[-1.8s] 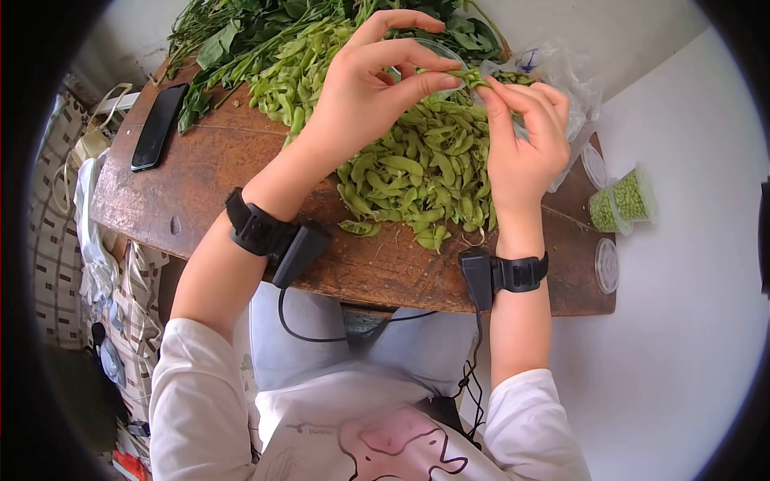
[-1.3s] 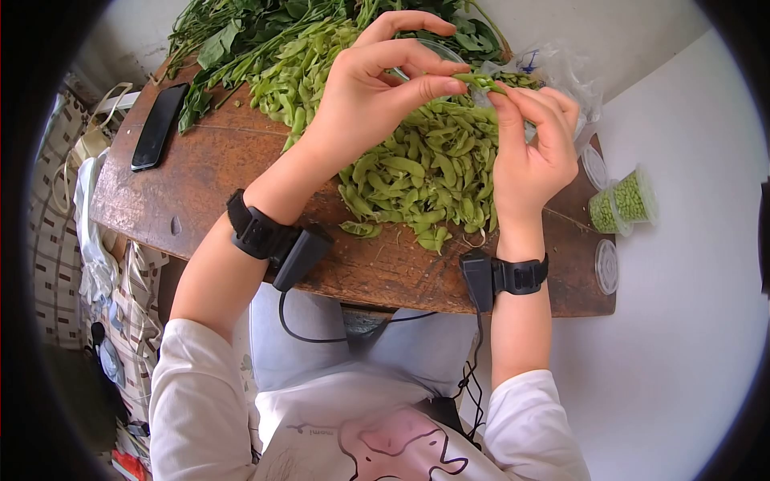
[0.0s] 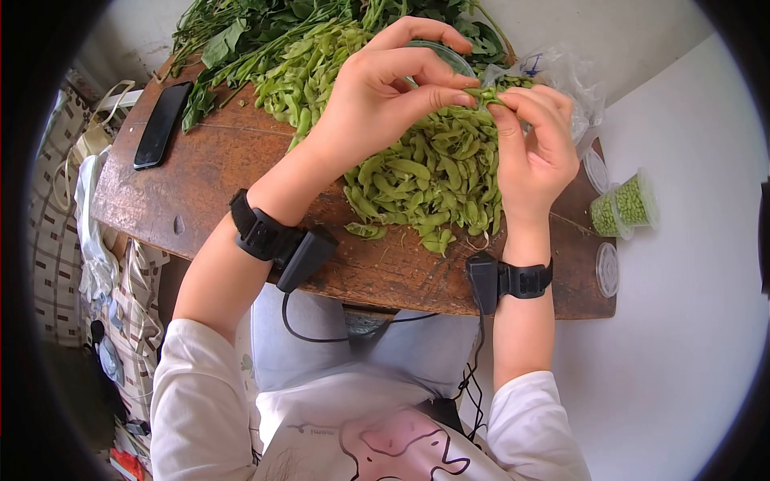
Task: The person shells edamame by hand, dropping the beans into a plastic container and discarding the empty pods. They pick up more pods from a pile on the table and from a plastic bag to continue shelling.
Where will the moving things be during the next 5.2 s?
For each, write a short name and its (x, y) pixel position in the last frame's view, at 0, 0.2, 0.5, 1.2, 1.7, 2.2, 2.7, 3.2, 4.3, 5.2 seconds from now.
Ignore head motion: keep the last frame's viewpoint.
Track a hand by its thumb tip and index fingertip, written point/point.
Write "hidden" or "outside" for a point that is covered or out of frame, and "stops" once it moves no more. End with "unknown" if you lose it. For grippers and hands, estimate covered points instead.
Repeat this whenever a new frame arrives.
green edamame pod: (485, 95) (483, 93) (469, 81) (464, 80) (466, 77) (461, 84) (464, 81) (462, 86) hidden hidden
left hand: (455, 96)/(452, 92) (462, 99)/(462, 91) (453, 87)/(446, 74) (450, 80)/(457, 66) (455, 77)/(461, 65) (452, 82)/(446, 74) (452, 90)/(446, 77) (453, 87)/(451, 83) (448, 97)/(448, 103) (435, 87)/(428, 85)
right hand: (486, 105)/(497, 97) (484, 102)/(496, 96) (481, 98)/(487, 89) (484, 94)/(481, 88) (467, 102)/(475, 93) (459, 104)/(471, 93) (456, 108)/(467, 96) (459, 109)/(458, 102) (472, 102)/(472, 84) (494, 97)/(501, 91)

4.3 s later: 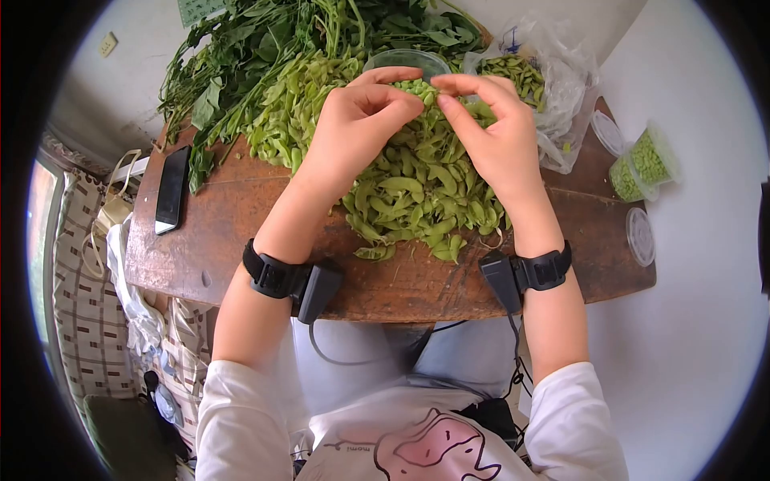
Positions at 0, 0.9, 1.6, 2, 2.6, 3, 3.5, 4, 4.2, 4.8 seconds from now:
green edamame pod: hidden hidden hidden hidden (498, 52) (442, 104) (442, 97) (442, 98) (438, 102) (428, 99)
left hand: (414, 105)/(420, 109) (402, 97)/(397, 96) (414, 99)/(406, 110) (410, 90)/(395, 101) (401, 91)/(407, 52) (411, 105)/(422, 83) (422, 102)/(427, 81) (424, 106)/(425, 88) (422, 111)/(424, 95) (419, 110)/(417, 106)
right hand: (441, 102)/(435, 84) (461, 90)/(467, 82) (502, 75)/(513, 76) (542, 97)/(552, 103) (507, 71)/(502, 75) (455, 114)/(448, 112) (459, 108)/(451, 88) (452, 111)/(459, 100) (449, 110)/(459, 102) (443, 110)/(450, 111)

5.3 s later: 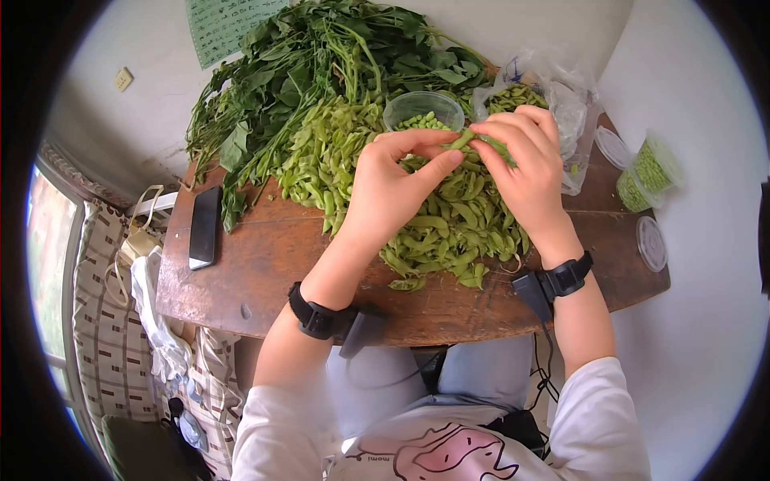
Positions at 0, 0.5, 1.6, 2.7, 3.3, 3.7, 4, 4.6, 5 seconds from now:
green edamame pod: (462, 141) (458, 140) (459, 165) (458, 143) (460, 147) (459, 165) (460, 169) (456, 158) (459, 149)
left hand: (457, 157)/(449, 141) (441, 151)/(439, 137) (442, 172)/(442, 162) (448, 161)/(436, 136) (446, 159)/(441, 146) (440, 173)/(438, 164) (442, 177)/(436, 167) (443, 171)/(435, 167) (450, 163)/(435, 157)
right hand: (477, 143)/(482, 130) (470, 146)/(475, 133) (471, 176)/(478, 165) (470, 155)/(480, 144) (472, 153)/(474, 145) (472, 174)/(479, 164) (473, 178)/(481, 171) (470, 170)/(474, 154) (470, 162)/(478, 152)

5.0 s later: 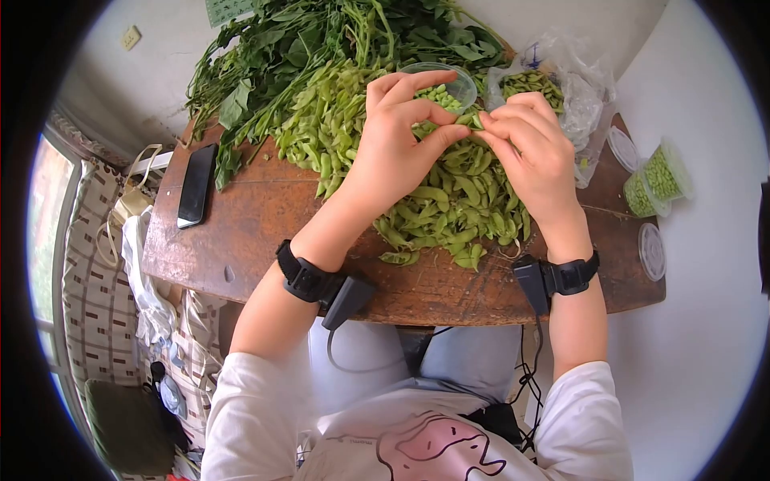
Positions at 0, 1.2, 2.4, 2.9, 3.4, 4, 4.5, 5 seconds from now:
left hand: (459, 134)/(444, 126) (452, 130)/(447, 118) (448, 129)/(449, 116) (446, 131)/(446, 118) (450, 135)/(449, 125) (453, 133)/(454, 123) (450, 136)/(455, 120) (456, 126)/(444, 110)
right hand: (481, 135)/(490, 126) (476, 129)/(470, 111) (476, 130)/(466, 111) (472, 127)/(464, 112) (476, 132)/(469, 116) (477, 133)/(477, 109) (477, 129)/(468, 110) (492, 110)/(488, 97)

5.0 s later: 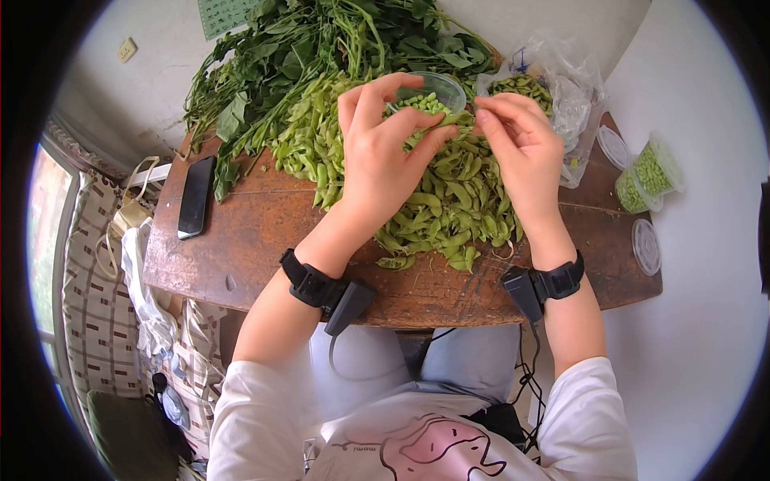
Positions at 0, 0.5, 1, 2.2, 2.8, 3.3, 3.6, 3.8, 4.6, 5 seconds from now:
green edamame pod: (457, 120) (454, 118) (450, 117) (456, 122) (457, 124) (463, 132) (471, 129) (467, 129) (459, 125) (459, 121)
left hand: (445, 133)/(433, 118) (443, 136)/(444, 115) (445, 129)/(440, 120) (451, 134)/(446, 125) (452, 136)/(445, 124) (452, 144)/(448, 131) (450, 140)/(448, 127) (445, 137)/(446, 124) (452, 133)/(453, 118) (450, 129)/(447, 114)
right hand: (480, 116)/(475, 104) (476, 116)/(471, 99) (462, 129)/(457, 110) (467, 133)/(471, 125) (466, 136)/(467, 123) (475, 130)/(476, 120) (496, 126)/(487, 116) (495, 127)/(486, 124) (466, 128)/(469, 119) (475, 123)/(478, 116)

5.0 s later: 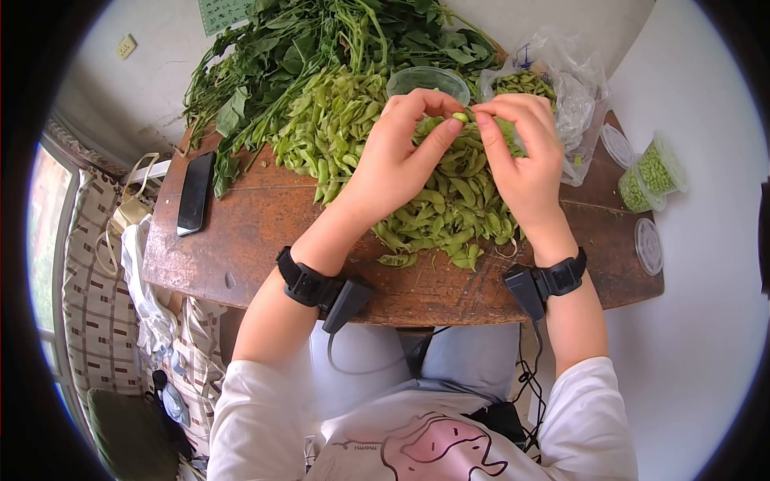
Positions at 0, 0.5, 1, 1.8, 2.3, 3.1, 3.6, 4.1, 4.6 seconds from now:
left hand: (455, 125)/(451, 110) (453, 125)/(443, 106) (452, 123)/(452, 109) (455, 125)/(456, 102) (459, 125)/(452, 87) (449, 117)/(449, 86) (447, 119)/(455, 98) (453, 126)/(463, 111) (444, 114)/(451, 96)

